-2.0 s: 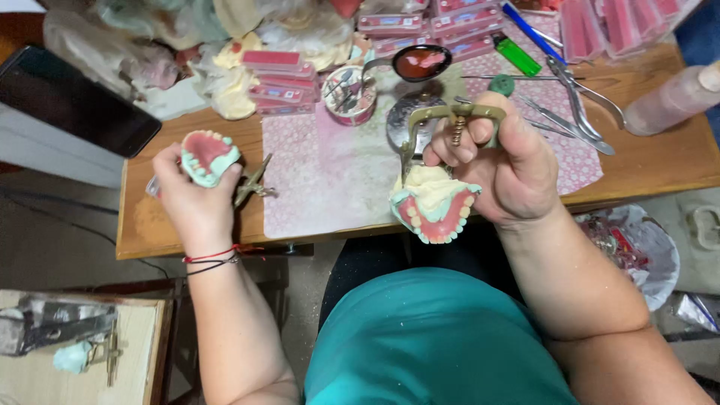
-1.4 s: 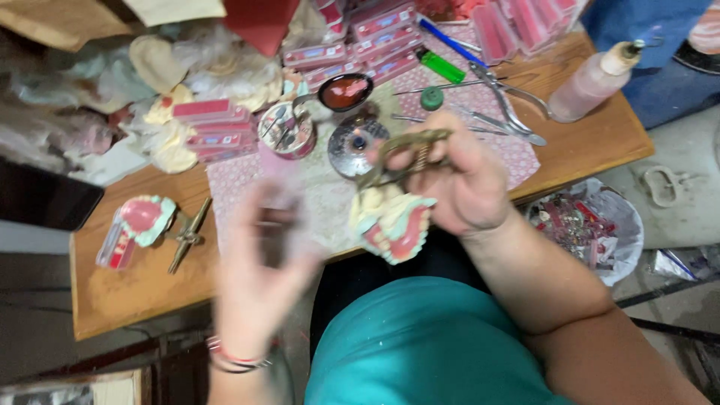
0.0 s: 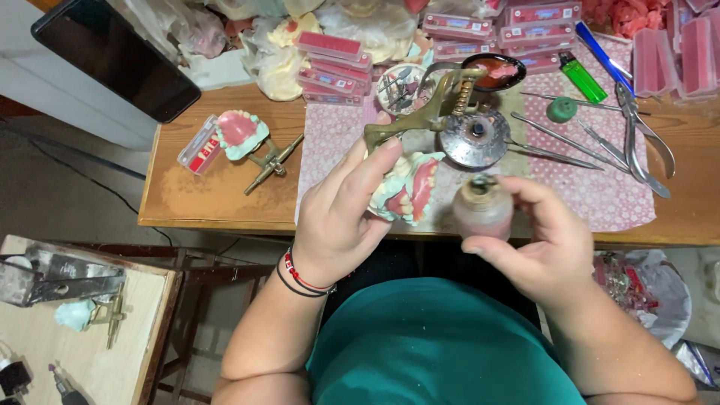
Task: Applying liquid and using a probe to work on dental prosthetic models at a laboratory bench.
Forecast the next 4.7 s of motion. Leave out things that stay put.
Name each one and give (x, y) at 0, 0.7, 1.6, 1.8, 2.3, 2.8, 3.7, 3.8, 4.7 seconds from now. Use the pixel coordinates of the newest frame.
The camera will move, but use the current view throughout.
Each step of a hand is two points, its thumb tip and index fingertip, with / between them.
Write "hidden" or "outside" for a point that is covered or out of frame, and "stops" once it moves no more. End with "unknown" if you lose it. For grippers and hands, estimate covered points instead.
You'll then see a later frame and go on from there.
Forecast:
lower denture model on brass articulator frame: (405, 163) (403, 164) (397, 164) (398, 163) (378, 164) (373, 158) (369, 155) (370, 155) (348, 158)
plastic alcohol torch bottle: (484, 210) (466, 213) (471, 197) (467, 200) (472, 201) (476, 196) (454, 209) (447, 204) (447, 217)
left hand: (373, 198)/(391, 148) (380, 193)/(379, 153) (370, 194)/(378, 151) (371, 200)/(371, 153) (403, 221)/(335, 124) (389, 215)/(327, 120) (388, 193)/(328, 151) (381, 189)/(333, 154) (381, 188)/(298, 158)
right hand: (468, 245)/(499, 184) (454, 246)/(483, 185) (462, 227)/(484, 172) (458, 230)/(480, 174) (463, 237)/(488, 172) (464, 231)/(489, 169) (444, 244)/(466, 179) (438, 241)/(461, 177) (441, 253)/(456, 191)

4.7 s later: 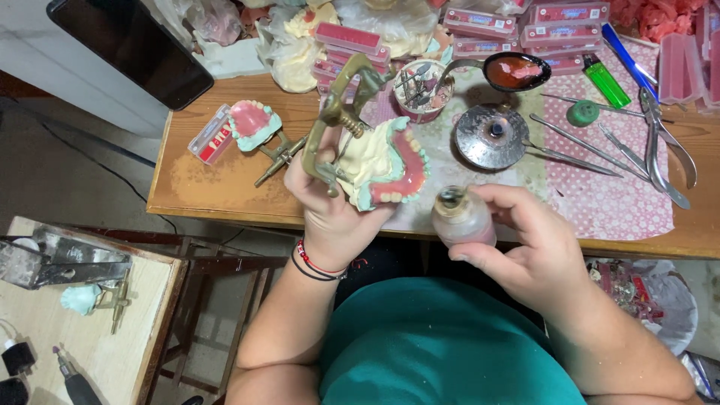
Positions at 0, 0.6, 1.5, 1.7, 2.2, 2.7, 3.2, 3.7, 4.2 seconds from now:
lower denture model on brass articulator frame: (366, 155) (380, 155) (380, 172) (379, 173) (371, 175) (371, 168) stops
plastic alcohol torch bottle: (462, 219) (507, 194) (472, 208) (476, 201) (475, 201) (445, 217) (461, 193) (453, 192) (443, 213)
left hand: (396, 187)/(315, 153) (413, 199)/(381, 125) (397, 200)/(339, 130) (393, 202)/(345, 132) (404, 190)/(338, 144) (389, 187)/(336, 149) (393, 183)/(333, 149) stops
right hand: (456, 255)/(474, 193) (490, 235)/(525, 168) (463, 245)/(487, 178) (467, 240)/(492, 171) (468, 241)/(492, 174) (441, 254)/(453, 189) (457, 231)/(486, 163) (450, 231)/(474, 162) (443, 250)/(458, 184)

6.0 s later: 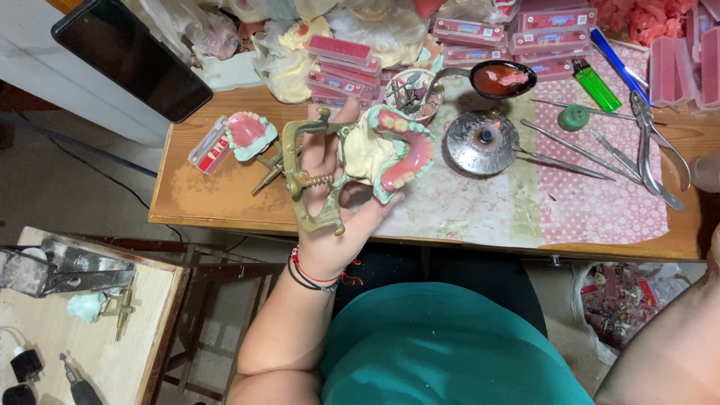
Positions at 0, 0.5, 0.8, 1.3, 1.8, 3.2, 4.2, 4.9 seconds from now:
lower denture model on brass articulator frame: (360, 158) (361, 158) (360, 159) (355, 164) (358, 172) (384, 173) (394, 172) (408, 173)
double-ended metal wax carver: (562, 164) (562, 164) (562, 164) (562, 164) (562, 163) (556, 157) (556, 159) (507, 190)
left hand: (397, 195)/(317, 110) (397, 195)/(316, 110) (396, 203)/(329, 123) (385, 211)/(337, 122) (370, 217)/(332, 135) (409, 188)/(362, 154) (413, 183)/(372, 152) (407, 182)/(389, 155)

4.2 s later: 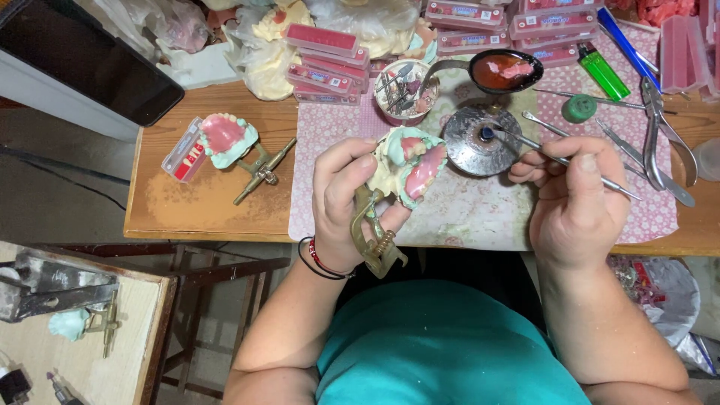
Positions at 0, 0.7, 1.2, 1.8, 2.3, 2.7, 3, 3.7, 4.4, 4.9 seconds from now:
lower denture model on brass articulator frame: (390, 183) (405, 183) (408, 183) (406, 184) (403, 184) (401, 184) (399, 184) (388, 183) (384, 182) (372, 180)
double-ended metal wax carver: (565, 162) (510, 202) (501, 208) (496, 212) (501, 206) (499, 214) (500, 222) (484, 248) (489, 255) (582, 165)
left hand: (411, 191)/(366, 165) (404, 190)/(384, 168) (397, 197)/(390, 168) (396, 194)/(388, 169) (415, 203)/(383, 168) (412, 203)/(379, 166) (409, 196)/(376, 166) (400, 204)/(355, 159) (405, 196)/(349, 158) (412, 200)/(354, 134)
right hand: (582, 155)/(555, 150) (533, 205)/(512, 192) (515, 206)/(495, 194) (514, 211)/(491, 203) (522, 205)/(501, 196) (513, 212)/(492, 203) (519, 218)/(492, 213) (496, 255)/(481, 239) (500, 265)/(485, 247) (583, 167)/(571, 162)

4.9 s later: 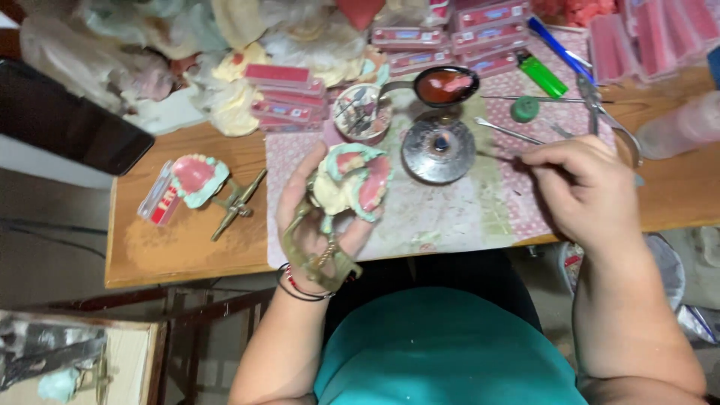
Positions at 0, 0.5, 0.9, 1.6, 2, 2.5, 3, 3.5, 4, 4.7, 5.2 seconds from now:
plastic alcohol torch bottle: (679, 128) (679, 128) (585, 165) (422, 214) (426, 213) (411, 237) (412, 236) (532, 179) (655, 141) stops
double-ended metal wax carver: (529, 161) (509, 166) (509, 166) (509, 166) (509, 166) (509, 166) (509, 166) (509, 166) (509, 166) (516, 166) (511, 185)
left hand: (377, 214)/(312, 160) (290, 167)/(330, 136) (379, 214)/(301, 166) (358, 215)/(296, 192) (359, 215)/(293, 189) (368, 213)/(306, 159) (374, 217)/(287, 163) (300, 157)/(348, 147) (301, 165)/(345, 142) (297, 169)/(337, 155) (298, 165)/(343, 152)
right hand: (536, 161)/(524, 158) (682, 124)/outside (534, 187)/(573, 149) (402, 251)/(434, 185) (404, 246)/(435, 184) (396, 273)/(416, 208) (395, 268)/(418, 205) (497, 207)/(541, 154) (628, 136)/(629, 117) (540, 163)/(543, 169) (501, 178)/(512, 152)

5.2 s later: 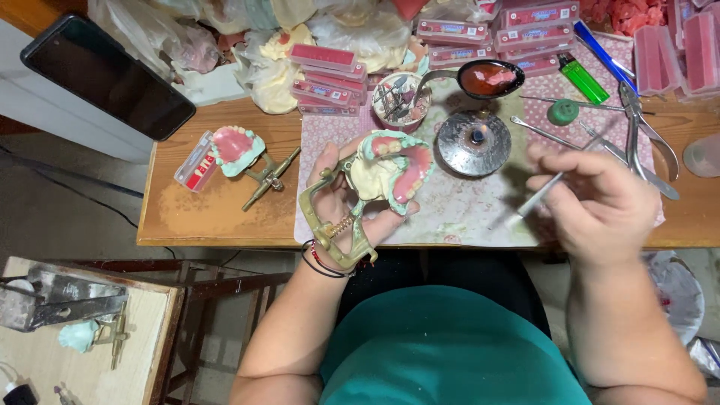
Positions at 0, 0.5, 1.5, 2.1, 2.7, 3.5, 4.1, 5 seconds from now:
lower denture model on brass articulator frame: (371, 187) (375, 189) (373, 190) (373, 195) (374, 193) (367, 187) (355, 187) (375, 190)
plastic alcohol torch bottle: (703, 156) (703, 156) (703, 156) (703, 156) (703, 156) (703, 156) (703, 156) (465, 222)
double-ended metal wax carver: (554, 180) (539, 161) (538, 171) (468, 260) (465, 265) (562, 173) (557, 168) (557, 168)
left hand: (335, 147)/(380, 139) (387, 197)/(375, 145) (413, 216)/(356, 153) (406, 207)/(361, 156) (408, 211)/(344, 166) (382, 192)/(354, 146) (323, 154)/(365, 152) (424, 204)/(368, 144)
right hand: (535, 179)/(549, 153) (543, 158)/(515, 147) (541, 163)/(525, 154) (480, 281)/(463, 253) (468, 280)/(451, 257) (550, 209)/(561, 143) outside (438, 253)/(474, 197)

